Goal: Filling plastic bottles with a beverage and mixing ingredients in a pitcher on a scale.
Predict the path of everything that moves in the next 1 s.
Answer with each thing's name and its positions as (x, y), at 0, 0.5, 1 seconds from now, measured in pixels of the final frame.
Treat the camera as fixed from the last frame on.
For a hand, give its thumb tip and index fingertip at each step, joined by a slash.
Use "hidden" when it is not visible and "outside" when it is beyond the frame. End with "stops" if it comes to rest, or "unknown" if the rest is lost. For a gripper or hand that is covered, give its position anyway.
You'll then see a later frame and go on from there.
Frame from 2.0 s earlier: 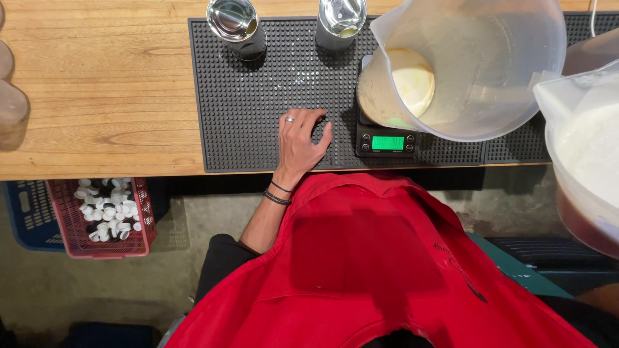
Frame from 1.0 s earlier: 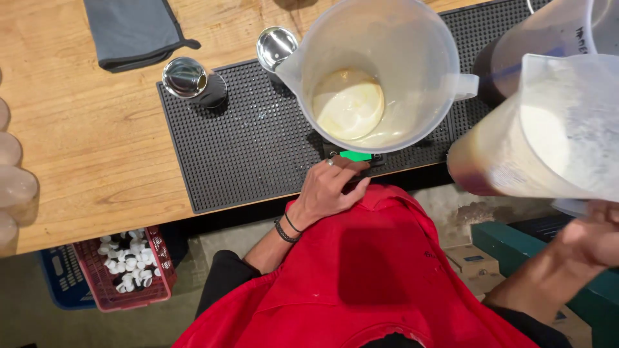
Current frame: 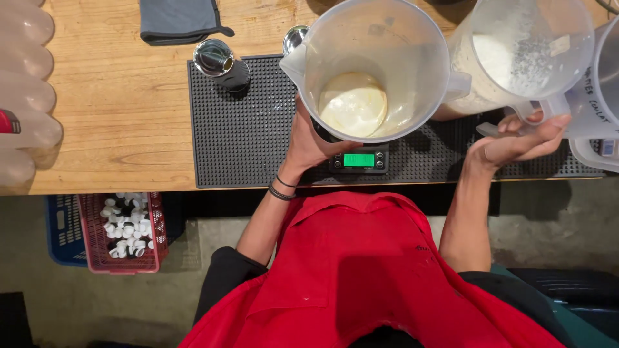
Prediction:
left hand: (359, 143)/(313, 80) (361, 141)/(328, 74) (361, 142)/(318, 64)
right hand: (564, 120)/(536, 122) (540, 125)/(561, 111) (444, 120)/(456, 97)

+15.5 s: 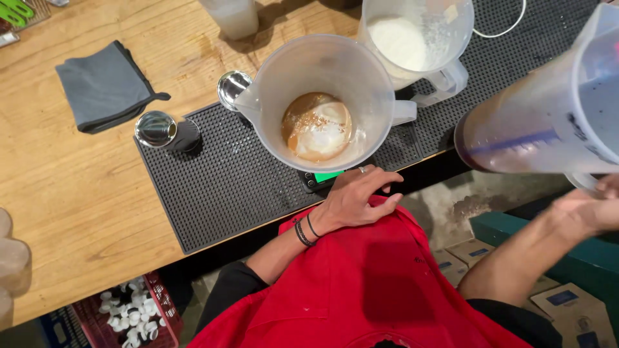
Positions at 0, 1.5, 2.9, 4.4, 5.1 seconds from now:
labelled clear pitcher of chocolate liquid: (551, 116) (504, 53) stops
blue milk carton: hidden hidden hidden outside (438, 207)
left hand: (398, 195)/(402, 181) (320, 167)/(260, 108) (327, 187)/(323, 177) (505, 148)/(503, 137) (409, 223)/(406, 202)
right hand: outside/(609, 190) (424, 108)/(397, 89) (349, 175)/(345, 160) outside (471, 220)/(433, 183)

